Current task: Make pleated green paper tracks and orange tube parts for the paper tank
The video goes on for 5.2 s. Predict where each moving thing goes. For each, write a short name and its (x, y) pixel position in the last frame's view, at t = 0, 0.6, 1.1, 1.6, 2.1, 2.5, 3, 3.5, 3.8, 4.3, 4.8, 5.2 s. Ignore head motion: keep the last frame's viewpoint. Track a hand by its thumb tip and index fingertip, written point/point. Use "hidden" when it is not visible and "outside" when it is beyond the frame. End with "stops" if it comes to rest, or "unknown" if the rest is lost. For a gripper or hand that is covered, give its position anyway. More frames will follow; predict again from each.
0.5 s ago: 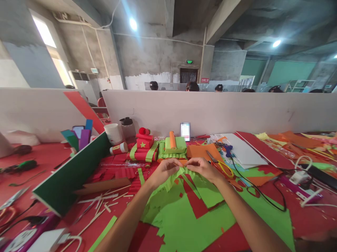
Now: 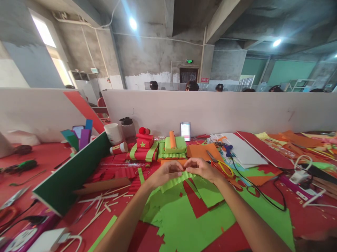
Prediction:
pleated green paper strip: (175, 181) (176, 184) (174, 187) (182, 174) (184, 161) (183, 167) (178, 168) (182, 168) (182, 170) (181, 172) (182, 176) (174, 177)
left hand: (184, 175)/(184, 173) (185, 179)/(185, 180) (186, 183)/(184, 182) (183, 170)/(181, 170) (188, 173)/(190, 169) (185, 166)/(185, 161) (173, 167)/(178, 162) (175, 169)/(179, 170) (177, 169)/(180, 170) (182, 174)/(186, 165) (185, 178)/(180, 182) (178, 175)/(175, 177)
right hand: (187, 171)/(185, 168) (186, 176)/(183, 172) (186, 185)/(182, 175) (186, 174)/(183, 170) (190, 164)/(190, 162) (186, 167)/(187, 165) (184, 173)/(185, 170) (186, 171)/(187, 169) (186, 170)/(187, 168) (187, 173)/(188, 168) (185, 177)/(186, 173) (176, 189)/(178, 184)

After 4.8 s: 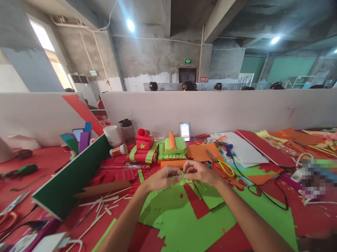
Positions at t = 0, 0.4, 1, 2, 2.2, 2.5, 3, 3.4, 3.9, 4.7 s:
pleated green paper strip: (182, 177) (174, 178) (177, 181) (173, 178) (174, 175) (174, 170) hidden hidden hidden hidden
blue hot glue gun: (226, 147) (226, 147) (226, 147) (229, 145) (229, 136) (233, 132) (225, 133) (210, 144) (199, 150) (189, 156)
left hand: (184, 179)/(180, 183) (178, 176)/(175, 178) (180, 181)/(176, 180) (177, 176)/(175, 177) (177, 172)/(175, 173) (176, 169)/(174, 168) (173, 164)/(175, 166) (172, 165)/(178, 164) (175, 172)/(179, 170) (180, 176)/(185, 173)
right hand: (185, 178)/(185, 174) (177, 190)/(179, 185) (205, 153)/(205, 154) (230, 149)/(234, 148) (231, 144)/(236, 142) (232, 143)/(234, 140) (225, 146)/(225, 143) (206, 154)/(212, 157) (194, 157)/(197, 163) (184, 169)/(187, 166)

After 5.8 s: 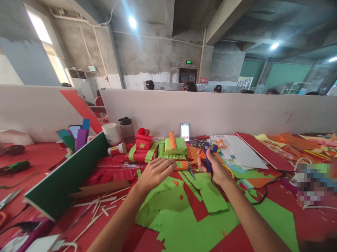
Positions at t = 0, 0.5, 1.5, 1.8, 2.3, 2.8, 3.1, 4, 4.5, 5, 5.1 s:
blue hot glue gun: (207, 148) (205, 148) (202, 158) (202, 158) (203, 158) (200, 159) stops
right hand: (208, 151)/(200, 155) (205, 162)/(203, 158) (200, 162)/(199, 170) (200, 163)/(198, 170) (201, 162)/(202, 169) (197, 163)/(201, 170) stops

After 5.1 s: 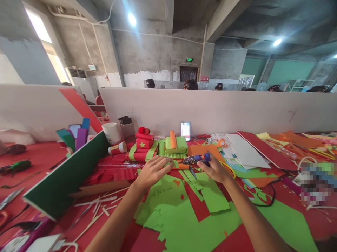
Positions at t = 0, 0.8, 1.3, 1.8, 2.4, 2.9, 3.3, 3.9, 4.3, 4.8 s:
blue hot glue gun: (200, 159) (209, 161) (221, 138) (221, 146) (221, 151) (220, 155) stops
right hand: (197, 163)/(203, 169) (215, 163)/(204, 173) (220, 154)/(216, 147) unknown

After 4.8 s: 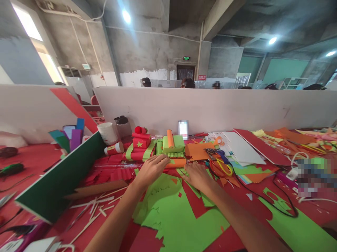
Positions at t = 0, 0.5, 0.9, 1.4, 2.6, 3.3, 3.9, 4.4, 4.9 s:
short pleated green paper strip: hidden (181, 172) (181, 173) (181, 175) (188, 171) (190, 179) stops
left hand: (166, 163)/(169, 164) (166, 163)/(170, 163) (165, 163)/(169, 163) (167, 163)/(170, 164) (179, 172)/(175, 173) (181, 177)/(176, 176) (180, 179)/(176, 176) stops
right hand: (185, 176)/(187, 172) (185, 176)/(185, 172) (185, 179)/(181, 173) (184, 176)/(180, 173) (185, 170)/(184, 171) (184, 175)/(182, 175) (185, 176)/(182, 176) (185, 177)/(182, 178) (181, 179)/(181, 181)

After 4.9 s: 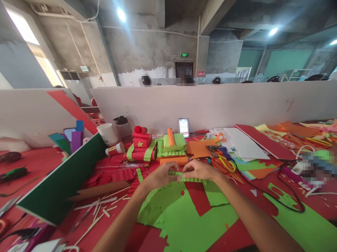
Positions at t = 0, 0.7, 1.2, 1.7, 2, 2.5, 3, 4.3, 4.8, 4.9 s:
short pleated green paper strip: (192, 179) (191, 179) (191, 180) (189, 180) (184, 178) (184, 178) (182, 178) hidden hidden hidden
left hand: (182, 178)/(178, 176) (183, 179)/(179, 175) (183, 179)/(178, 176) (182, 179)/(178, 176) (182, 177)/(178, 176) (181, 177)/(178, 177) (182, 176)/(177, 176) (176, 167)/(178, 170) stops
right hand: (183, 178)/(184, 179) (182, 178)/(186, 180) (181, 179)/(186, 181) (181, 181)/(186, 184) (182, 181)/(186, 184) (182, 183)/(185, 186) (185, 182)/(186, 184) (182, 170)/(186, 169) (183, 169)/(182, 169) (183, 169)/(182, 169)

